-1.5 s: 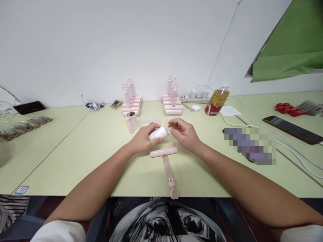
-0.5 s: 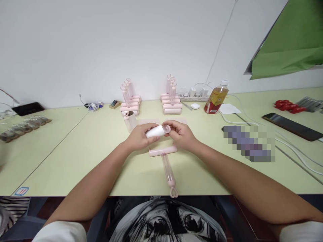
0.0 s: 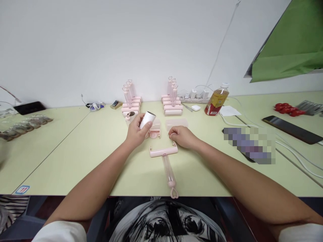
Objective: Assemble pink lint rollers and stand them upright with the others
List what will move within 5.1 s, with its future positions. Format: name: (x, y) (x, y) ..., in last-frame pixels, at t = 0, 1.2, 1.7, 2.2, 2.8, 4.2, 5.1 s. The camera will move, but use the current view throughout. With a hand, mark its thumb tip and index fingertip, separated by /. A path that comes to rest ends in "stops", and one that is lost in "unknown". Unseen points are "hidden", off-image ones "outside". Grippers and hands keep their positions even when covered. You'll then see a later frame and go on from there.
white lint roll: (147, 121) (157, 125) (154, 123) (164, 132) (195, 115) stops
pink roller frame: (164, 151) (164, 151) (164, 151) (164, 151) (166, 150) (162, 139) (162, 146)
clear handle tube: (168, 168) (168, 168) (168, 168) (168, 168) (168, 168) (173, 142) (174, 144)
round pink end cap: (173, 136) hidden hidden hidden (184, 140) stops
round pink end cap: hidden (170, 133) (174, 138) (176, 138) stops
left hand: (152, 122)/(148, 115) (158, 123)/(147, 123) (155, 121)/(145, 122) (165, 136)/(155, 130) (169, 155)/(165, 152) (166, 138)/(166, 133) (166, 147)/(167, 146)
right hand: (173, 136)/(169, 136) (169, 130)/(166, 125) (181, 136)/(177, 136) (162, 139)/(160, 126) (189, 121)/(195, 114) (172, 145)/(170, 145) (174, 150)/(169, 146)

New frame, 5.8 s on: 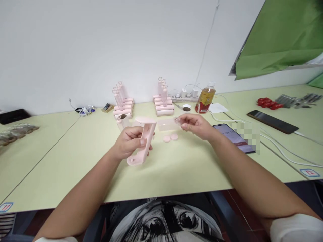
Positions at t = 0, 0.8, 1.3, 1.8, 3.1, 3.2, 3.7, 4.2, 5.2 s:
pink roller frame: (143, 142) (167, 132) (172, 132) (172, 132) (168, 131) stops
clear handle tube: (178, 121) (173, 153) (175, 147) (174, 143) (161, 137) (158, 134) (160, 143) (162, 143) (150, 135)
pink heart-shaped handle tip: hidden hidden hidden hidden (175, 139) (173, 134) (168, 141) (169, 140) (187, 123)
left hand: (151, 140)/(153, 138) (168, 131)/(168, 131) (172, 134)/(177, 123) (170, 133)/(174, 122) (155, 139)/(157, 135) (152, 137)/(153, 136) (165, 147)/(163, 147) (168, 145)/(161, 148) (157, 132)/(151, 132)
right hand: (180, 127)/(179, 125) (179, 161)/(182, 159) (179, 154)/(182, 153) (178, 150)/(183, 147) (169, 145)/(170, 145) (168, 140)/(171, 143) (165, 142)/(174, 150) (166, 142)/(174, 152) (188, 121)/(192, 123)

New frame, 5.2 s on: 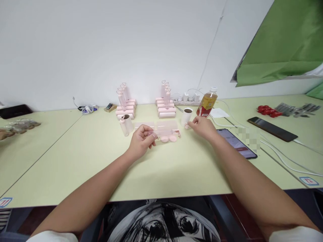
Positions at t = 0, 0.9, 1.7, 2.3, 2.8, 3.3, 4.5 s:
white lint roll: (186, 116) (186, 116) (187, 115) (199, 104) (162, 138) (156, 134) (158, 133)
clear handle tube: (153, 136) (186, 122) stops
left hand: (159, 134)/(152, 133) (169, 150)/(166, 151) (168, 153)/(166, 154) (168, 153)/(166, 154) (159, 135)/(160, 132) (155, 133)/(151, 126) (161, 140)/(152, 125)
right hand: (188, 124)/(192, 127) (181, 122)/(186, 126) (189, 119)/(189, 116) (202, 110)/(201, 107) (174, 137)/(168, 137) (171, 149)/(165, 149) (167, 138)/(170, 119)

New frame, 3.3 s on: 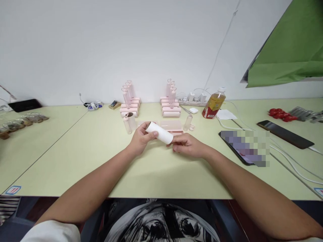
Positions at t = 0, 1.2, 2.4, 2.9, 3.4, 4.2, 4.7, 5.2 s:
white lint roll: (160, 133) (161, 133) (161, 134) (160, 133) (157, 130) (163, 142) (158, 134) (158, 135)
left hand: (159, 132)/(154, 125) (164, 140)/(156, 124) (165, 139)/(156, 122) (162, 139)/(153, 123) (161, 135)/(148, 118) (162, 149)/(161, 128) (161, 137)/(147, 115) (161, 139)/(150, 118)
right hand: (174, 149)/(168, 148) (171, 138)/(174, 118) (169, 143)/(168, 123) (173, 134)/(174, 122) (169, 138)/(173, 145) (173, 137)/(170, 131) (171, 138)/(170, 125) (175, 144)/(172, 144)

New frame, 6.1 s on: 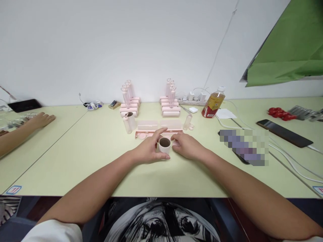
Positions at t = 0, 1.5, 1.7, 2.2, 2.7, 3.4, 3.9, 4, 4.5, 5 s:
white lint roll: (165, 147) (165, 147) (166, 146) (162, 148) (160, 151) (159, 143) (159, 133) (160, 133) (164, 136) (163, 136)
round pink end cap: (174, 141) (166, 140) (166, 139) hidden hidden hidden hidden hidden hidden hidden
round pink end cap: hidden hidden hidden hidden (170, 143) (175, 136) (174, 131) (173, 133) (174, 130) (169, 126)
left hand: (170, 159)/(167, 128) (174, 154)/(172, 142) (174, 154)/(171, 141) (170, 151)/(167, 133) (167, 146)/(161, 138) (162, 136)/(158, 131) (153, 125)/(149, 128) (153, 125)/(150, 128) (167, 142)/(164, 140) (168, 142)/(165, 142)
right hand: (175, 145)/(171, 142) (168, 148)/(160, 136) (169, 148)/(167, 126) (171, 137)/(167, 131) (168, 146)/(168, 144) (173, 140)/(174, 138) (173, 132)/(179, 137) (173, 132)/(178, 136) (175, 131)/(178, 133) (176, 134)/(176, 120)

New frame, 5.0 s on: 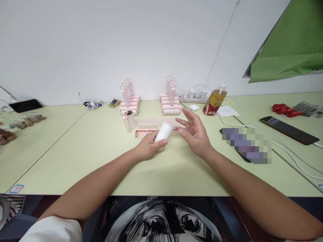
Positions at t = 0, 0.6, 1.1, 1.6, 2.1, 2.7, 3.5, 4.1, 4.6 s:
white lint roll: (163, 134) (159, 137) (158, 134) (155, 131) (156, 133) (158, 134) (159, 134) (159, 135) (162, 140)
pink roller frame: (176, 130) (175, 130) (175, 136) (171, 144) (169, 144) (173, 156) (172, 150) (169, 146) (169, 149)
left hand: (168, 141)/(165, 141) (165, 142)/(161, 123) (163, 139)/(157, 120) (161, 133)/(152, 117) (158, 130)/(155, 120) (161, 132)/(157, 122) (165, 134)/(157, 122) (165, 135)/(158, 123) (167, 142)/(164, 127)
right hand: (176, 133)/(176, 118) (187, 127)/(185, 125) (186, 131)/(183, 131) (182, 138)/(179, 139) (179, 143)/(174, 137) (171, 153)/(169, 144) (171, 145)/(169, 135) (170, 134)/(170, 136) (170, 134)/(169, 138)

